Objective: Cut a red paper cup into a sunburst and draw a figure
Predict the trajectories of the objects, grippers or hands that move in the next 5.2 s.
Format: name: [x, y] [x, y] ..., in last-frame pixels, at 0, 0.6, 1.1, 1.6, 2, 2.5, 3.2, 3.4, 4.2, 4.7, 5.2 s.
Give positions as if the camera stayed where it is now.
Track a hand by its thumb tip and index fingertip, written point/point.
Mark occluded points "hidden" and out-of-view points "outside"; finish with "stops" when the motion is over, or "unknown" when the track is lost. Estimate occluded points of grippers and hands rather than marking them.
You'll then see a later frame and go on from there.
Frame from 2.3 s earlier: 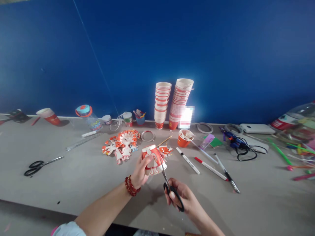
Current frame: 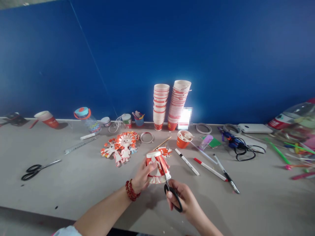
red paper cup: [157, 167] [158, 168] [156, 166] [156, 166] [157, 167] [157, 165] [157, 167] [159, 168] [163, 178] stops
black-handled scissors: [168, 186] [168, 185] [171, 185] [174, 185] [174, 186] [184, 182] [174, 163] [176, 162] [173, 163] [174, 161] [181, 158]
small paper figure cutout: [155, 167] [155, 167] [155, 165] [155, 165] [157, 167] [157, 163] [159, 167] [161, 167] [162, 173] stops
left hand: [158, 162]/[161, 158] [158, 163]/[160, 153] [158, 162]/[158, 153] [157, 162]/[157, 152] [160, 164]/[160, 155] [159, 161]/[158, 153] [162, 165]/[158, 154] [160, 164]/[160, 153] [162, 170]/[167, 170] [163, 171]/[167, 169] [166, 167]/[168, 164]
right hand: [166, 192]/[171, 197] [166, 190]/[171, 197] [169, 189]/[173, 197] [171, 189]/[176, 198] [171, 193]/[179, 197] [178, 188]/[178, 189] [163, 170]/[170, 165] [165, 170]/[171, 165] [166, 175]/[170, 166] [167, 172]/[171, 165] [173, 168]/[178, 164]

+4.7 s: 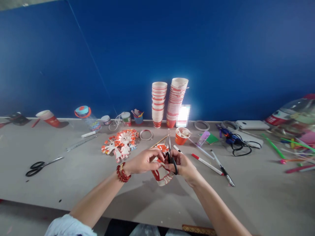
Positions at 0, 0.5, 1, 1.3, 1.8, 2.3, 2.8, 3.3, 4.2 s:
red paper cup: [161, 171] [161, 171] [163, 166] [161, 163] [166, 168] [166, 168] [166, 168] [168, 168] [170, 172]
black-handled scissors: [171, 156] [178, 153] [192, 202] [192, 202] [184, 195] [184, 195] [183, 195] [184, 196] [181, 196]
small paper figure cutout: [161, 168] [162, 167] [162, 161] [161, 159] [166, 163] [166, 163] [167, 164] [168, 164] [170, 168]
left hand: [160, 165]/[165, 163] [163, 161]/[166, 159] [164, 154]/[165, 153] [162, 153]/[162, 151] [167, 156]/[167, 155] [168, 156]/[168, 155] [169, 156]/[168, 155] [170, 157]/[169, 156] [172, 160]/[171, 159]
right hand: [164, 166]/[168, 160] [170, 162]/[175, 159] [190, 221]/[204, 214] [190, 218]/[203, 212] [180, 206]/[191, 203] [180, 205]/[192, 203] [180, 205]/[192, 205] [177, 206]/[194, 207] [173, 203]/[190, 206]

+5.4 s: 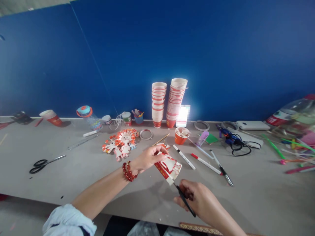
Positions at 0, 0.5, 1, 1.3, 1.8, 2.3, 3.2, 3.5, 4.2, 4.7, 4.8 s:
red paper cup: [168, 168] [163, 165] [168, 171] [168, 171] [168, 171] [165, 163] [156, 160] [160, 168] [159, 173] stops
black-handled scissors: [179, 189] [184, 161] [182, 160] [183, 161] [186, 162] [179, 159] [173, 169] [169, 169] stops
small paper figure cutout: [169, 163] [164, 155] [153, 146] [147, 136] [157, 134] stops
left hand: [170, 156]/[169, 156] [163, 152]/[164, 152] [153, 142]/[153, 143] [148, 133]/[149, 133] [163, 159]/[167, 152] [158, 162]/[162, 150] [151, 147]/[158, 152] [151, 149]/[162, 154] [150, 151]/[162, 155] stops
right hand: [176, 197]/[187, 200] [180, 171]/[180, 160] [178, 166]/[178, 162] [177, 166]/[178, 161] [180, 166]/[180, 162] [177, 162]/[182, 165] [177, 175]/[179, 173] [171, 167]/[167, 157] [167, 172]/[155, 161] [167, 173]/[156, 160] [166, 170]/[158, 158]

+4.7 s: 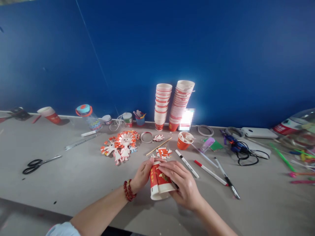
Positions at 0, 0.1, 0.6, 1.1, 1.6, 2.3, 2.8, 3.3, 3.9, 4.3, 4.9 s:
red paper cup: [161, 182] [163, 182] [164, 164] [163, 165] [165, 167] [163, 171] [164, 173] [162, 171] [163, 175] [163, 178] [163, 179]
left hand: [154, 158]/[165, 162] [154, 158]/[164, 160] [162, 175]/[159, 151] [156, 162]/[161, 153] [158, 164]/[160, 155] [163, 176]/[163, 156] [157, 188]/[160, 156] [165, 176]/[163, 154] [163, 169]/[166, 158] [164, 170]/[168, 160] [164, 176]/[166, 156]
right hand: [169, 183]/[158, 168] [169, 179]/[160, 166] [173, 166]/[168, 157] [169, 167]/[167, 158] [169, 164]/[166, 160] [171, 173]/[164, 159] [170, 173]/[163, 158] [171, 174]/[162, 159] [169, 165]/[164, 162] [167, 167]/[165, 167] [167, 164]/[167, 166]

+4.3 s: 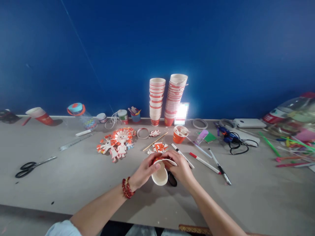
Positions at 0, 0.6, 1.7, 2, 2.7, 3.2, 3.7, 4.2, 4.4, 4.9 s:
left hand: [160, 164]/[163, 154] [160, 169]/[162, 151] [159, 170]/[162, 151] [157, 166]/[162, 151] [154, 162]/[159, 151] [153, 162]/[159, 151] [155, 164]/[160, 152] [157, 166]/[160, 150] [158, 168]/[160, 150] [159, 170]/[161, 151]
right hand: [164, 160]/[162, 161] [162, 157]/[163, 160] [163, 155]/[163, 155] [164, 154]/[163, 155] [163, 155]/[163, 155] stops

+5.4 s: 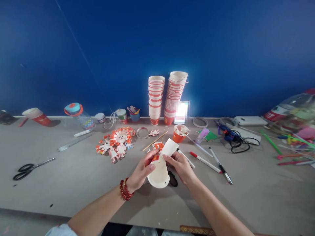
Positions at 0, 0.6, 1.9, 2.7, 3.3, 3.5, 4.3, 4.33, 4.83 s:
red paper cup: [159, 171] [157, 170] [164, 148] [163, 159] [160, 155] [159, 153] [160, 152] [160, 152] [164, 157]
left hand: [154, 165]/[159, 150] [152, 163]/[157, 149] [161, 160]/[155, 147] [151, 154]/[155, 144] [150, 153]/[156, 145] [151, 152]/[156, 144] [151, 153]/[155, 145] [151, 153]/[155, 145] [152, 157]/[156, 145]
right hand: [164, 155]/[162, 155] [164, 154]/[164, 157] [159, 160]/[157, 164] [161, 159]/[158, 160] [161, 160]/[160, 164] [160, 160]/[159, 164] [160, 162]/[158, 164] [160, 162]/[158, 165] [162, 158]/[159, 166]

